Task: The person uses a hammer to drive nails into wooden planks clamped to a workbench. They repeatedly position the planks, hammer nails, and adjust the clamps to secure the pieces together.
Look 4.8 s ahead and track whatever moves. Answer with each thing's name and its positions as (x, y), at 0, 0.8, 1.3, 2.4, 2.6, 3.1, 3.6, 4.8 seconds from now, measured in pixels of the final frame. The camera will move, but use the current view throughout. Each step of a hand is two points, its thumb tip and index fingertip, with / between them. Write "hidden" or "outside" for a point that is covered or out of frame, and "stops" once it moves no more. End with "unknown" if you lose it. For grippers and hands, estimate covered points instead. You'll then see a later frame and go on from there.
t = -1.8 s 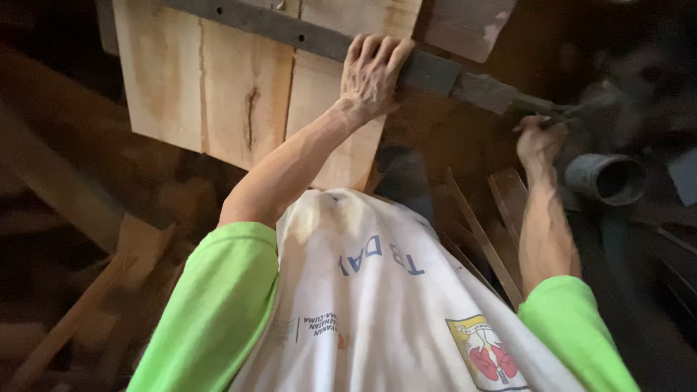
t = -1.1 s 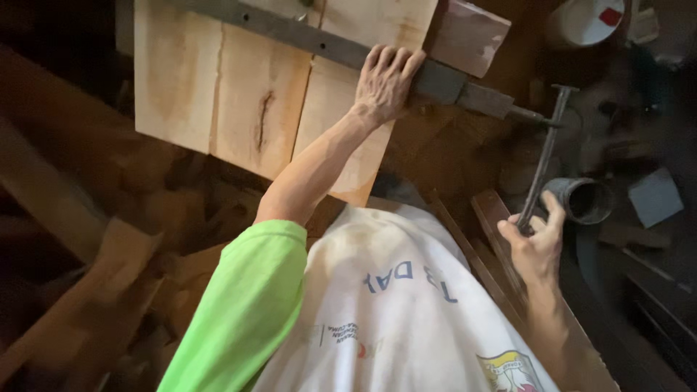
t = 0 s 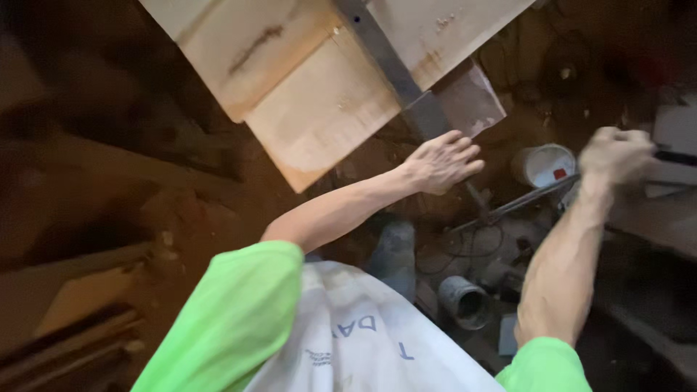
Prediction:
metal crank handle of bar clamp: (525, 199) (502, 209) (477, 212) (471, 245) (471, 243) (522, 250) (521, 205) (560, 183)
left hand: (452, 179)/(475, 164) (449, 187)/(477, 166) (460, 191)/(473, 170) (479, 194)/(480, 171) (476, 186)/(477, 174) (473, 181)/(476, 172) (473, 184)/(473, 175) (253, 105)/(255, 110)
right hand: (612, 142)/(608, 145) (553, 171)/(550, 160) (484, 178)/(479, 184) (423, 278)/(454, 270) (436, 272)/(441, 276) (571, 248)/(551, 264) (612, 139)/(616, 151) outside

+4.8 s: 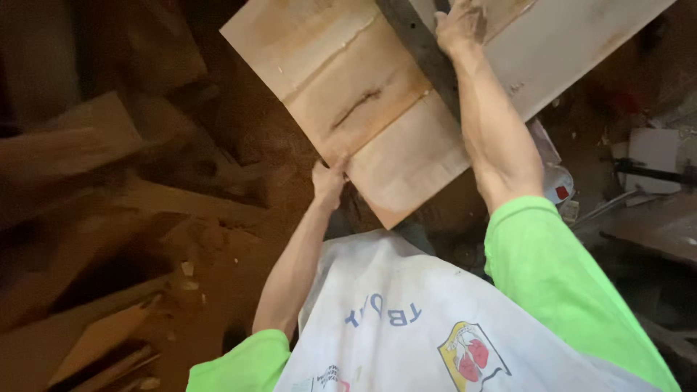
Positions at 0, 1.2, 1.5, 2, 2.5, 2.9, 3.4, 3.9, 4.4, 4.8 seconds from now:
claw hammer with dark handle: (443, 5) (381, 165) (371, 153) (343, 94) (350, 97) (327, 85) (330, 97) (332, 107) (342, 98) (330, 89)
left hand: (346, 152)/(339, 154) (335, 149)/(334, 154) (324, 138)/(318, 149) (282, 91)/(274, 99) (283, 89)/(271, 98) (282, 87)/(272, 97) (284, 92)/(275, 103) (276, 84)/(293, 95) (274, 84)/(287, 95) (277, 84)/(297, 108)
right hand: (439, 11)/(457, 0) (382, 176)/(389, 174) (376, 160)/(374, 166) (344, 112)/(347, 96) (333, 97)/(349, 105) (338, 91)/(340, 110) (327, 105)/(342, 116) (336, 120)/(343, 130) (347, 116)/(349, 132) (330, 100)/(335, 122)

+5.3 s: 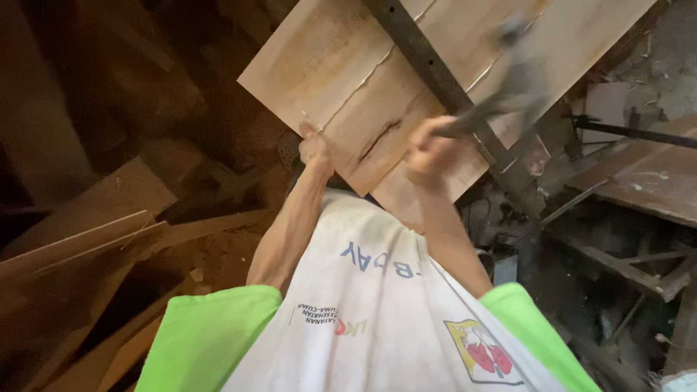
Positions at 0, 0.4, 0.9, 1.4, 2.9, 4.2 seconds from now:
claw hammer with dark handle: (479, 111) (411, 94) (397, 95) (418, 100) (417, 112) (384, 135)
left hand: (303, 121)/(319, 140) (305, 127)/(320, 146) (306, 137)/(317, 155) (306, 122)/(319, 137) (307, 123)/(314, 141) (312, 123)/(321, 128)
right hand: (432, 124)/(415, 124) (416, 107)/(415, 117) (399, 115)/(401, 125) (465, 105)/(480, 118) (454, 108)/(466, 112) (392, 156)/(394, 159)

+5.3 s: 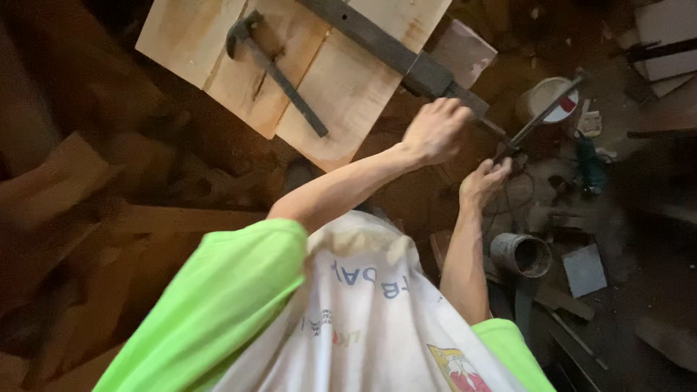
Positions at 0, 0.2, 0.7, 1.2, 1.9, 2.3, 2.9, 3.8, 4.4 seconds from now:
metal crank handle of bar clamp: (536, 122) (543, 132) (486, 158) (482, 172) (492, 166) (498, 143) (503, 126) (466, 180) (486, 189)
left hand: (454, 140)/(464, 116) (493, 141)/(509, 105) (465, 123)/(481, 111) (488, 123)/(491, 104) (499, 122)/(502, 108) (496, 121)/(494, 112) (501, 118)/(494, 113) (497, 118)/(496, 111) (498, 119)/(500, 110)
right hand: (490, 164)/(510, 162) (473, 161)/(480, 160) (447, 177)/(446, 179) (435, 207)/(438, 204) (507, 190)/(503, 194) unknown

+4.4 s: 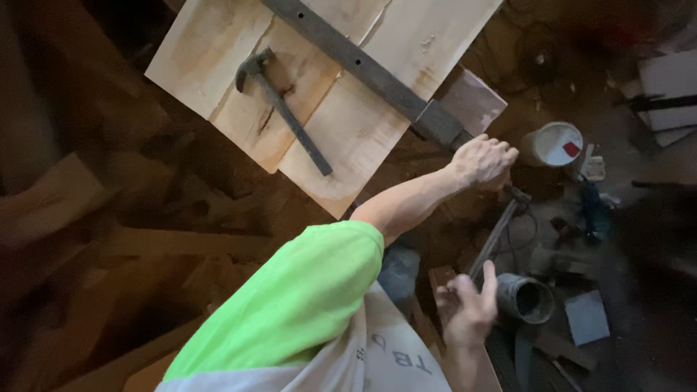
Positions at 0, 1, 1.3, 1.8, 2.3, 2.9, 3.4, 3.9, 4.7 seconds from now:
metal crank handle of bar clamp: (491, 242) (578, 149) (565, 147) (536, 156) (518, 167) (529, 163) (532, 160) (526, 151) (501, 221)
left hand: (504, 163)/(506, 154) (501, 171)/(501, 158) (508, 168)/(502, 160) (510, 164)/(502, 161) (509, 167)/(503, 162) (503, 175)/(505, 162) (504, 182)/(500, 157) (501, 169)/(499, 157) (484, 145)/(480, 133)
right hand: (464, 277)/(481, 262) (671, 68)/(662, 60) (656, 44)/(655, 44) (572, 70)/(575, 74) (538, 103)/(534, 106) (523, 187)/(521, 182) (525, 203)/(536, 201) (526, 172)/(511, 176) (466, 250)/(486, 249)

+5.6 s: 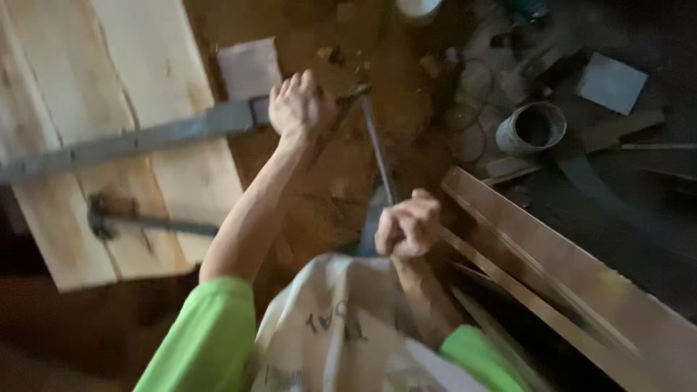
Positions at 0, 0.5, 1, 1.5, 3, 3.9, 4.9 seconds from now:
claw hammer with dark handle: (155, 223) (155, 223) (155, 223) (155, 223) (127, 256) (142, 238) (136, 204)
metal crank handle of bar clamp: (378, 152) (364, 72) (352, 24) (353, 38) hidden hidden hidden
left hand: (311, 90)/(306, 88) (327, 89)/(314, 81) (330, 96)/(312, 85) (301, 131)/(286, 113) (116, 272)/(143, 262) (123, 264)/(148, 259) (131, 261)/(151, 257)
right hand: (388, 209)/(389, 209) outside/(366, 23) outside outside (117, 272)/(149, 265) (127, 250)/(166, 239) (123, 215)/(157, 203)

